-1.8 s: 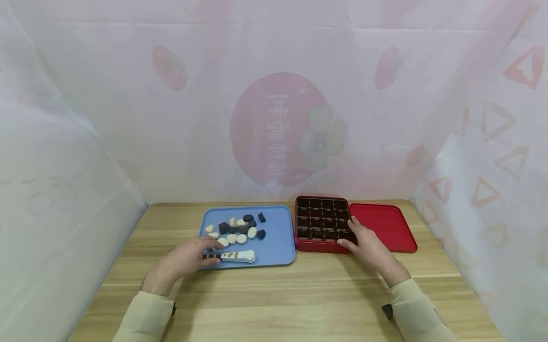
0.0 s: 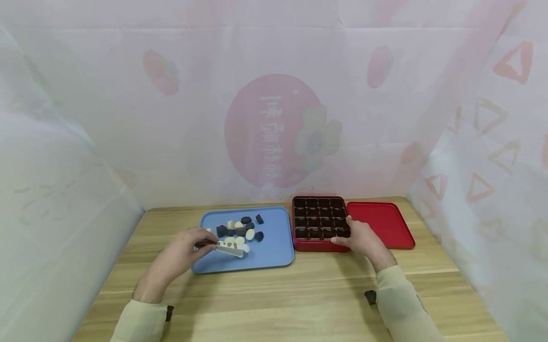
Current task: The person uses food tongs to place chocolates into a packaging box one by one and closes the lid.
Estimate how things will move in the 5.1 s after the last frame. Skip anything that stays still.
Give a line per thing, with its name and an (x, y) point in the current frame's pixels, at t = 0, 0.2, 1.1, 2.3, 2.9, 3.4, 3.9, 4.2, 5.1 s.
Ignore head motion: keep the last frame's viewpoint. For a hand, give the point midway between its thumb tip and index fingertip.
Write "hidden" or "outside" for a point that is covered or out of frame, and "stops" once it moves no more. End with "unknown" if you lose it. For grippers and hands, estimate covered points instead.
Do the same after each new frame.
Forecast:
white paw-shaped food tongs: (223, 247) (221, 245) (224, 244) (222, 243) (222, 241) (226, 232) (232, 227) (235, 227) (257, 216)
white oval chocolate: (240, 240) (240, 240) (240, 240) (240, 240) (240, 240) (240, 240) (240, 240) (240, 241) (264, 230)
left hand: (211, 246) (211, 239) (219, 233) (221, 238) (220, 237) (223, 229) (227, 224) (230, 223) (251, 215)

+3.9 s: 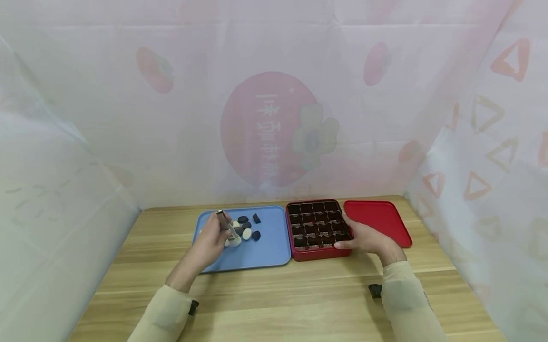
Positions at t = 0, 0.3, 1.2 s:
white paw-shaped food tongs: (228, 227) (231, 226) (253, 216)
white oval chocolate: (236, 240) (236, 241) (260, 229)
left hand: (223, 224) (226, 222) (247, 214)

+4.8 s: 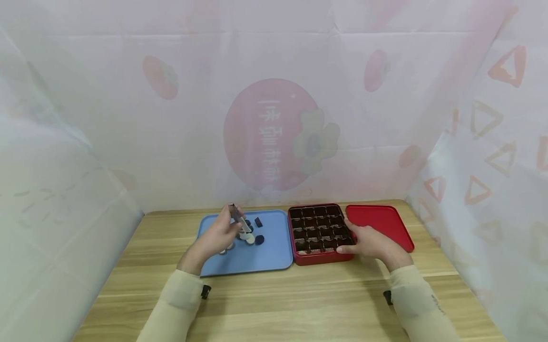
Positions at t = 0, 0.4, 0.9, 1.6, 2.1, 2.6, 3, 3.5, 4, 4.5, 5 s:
white paw-shaped food tongs: (241, 221) (241, 224) (241, 225) (244, 225) (245, 223) (254, 221) (267, 221) (285, 219) (289, 221) (268, 216) (245, 218)
white oval chocolate: (250, 239) (250, 239) (250, 239) (250, 239) (250, 237) (263, 233) (277, 232) (295, 229) (299, 239) stops
left hand: (235, 218) (234, 221) (234, 222) (238, 223) (238, 221) (248, 220) (261, 219) (278, 219) (284, 219) (264, 215) (239, 216)
right hand: (333, 234) (333, 239) (332, 254) stops

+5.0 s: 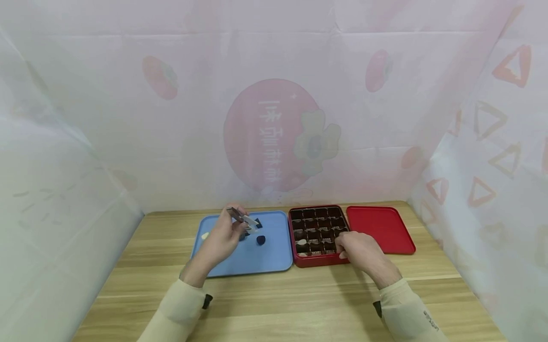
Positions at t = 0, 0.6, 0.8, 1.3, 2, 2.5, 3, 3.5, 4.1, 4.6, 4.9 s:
white paw-shaped food tongs: (245, 219) (225, 229) (221, 231) (219, 234) (219, 233) (218, 234) (219, 234) (223, 233) (244, 221) (268, 212) (281, 211)
white rounded chocolate: (227, 245) (227, 245) (227, 245) (227, 245) (227, 245) (225, 248) (225, 248) (230, 246) (253, 232) (277, 224) (289, 222)
left hand: (239, 218) (221, 227) (217, 229) (216, 232) (215, 230) (214, 233) (215, 233) (219, 231) (241, 219) (264, 212) (276, 209)

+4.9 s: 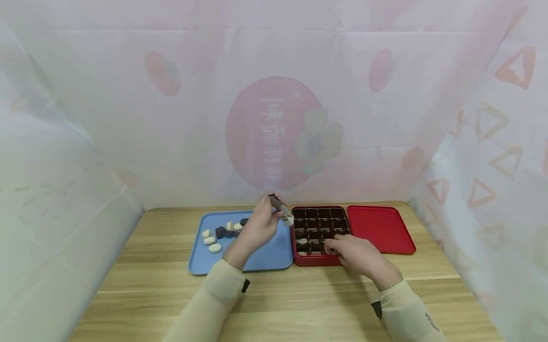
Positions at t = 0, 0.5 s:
white paw-shaped food tongs: (282, 209) (296, 210)
white rounded chocolate: (289, 220) (301, 222)
left hand: (277, 208) (288, 207)

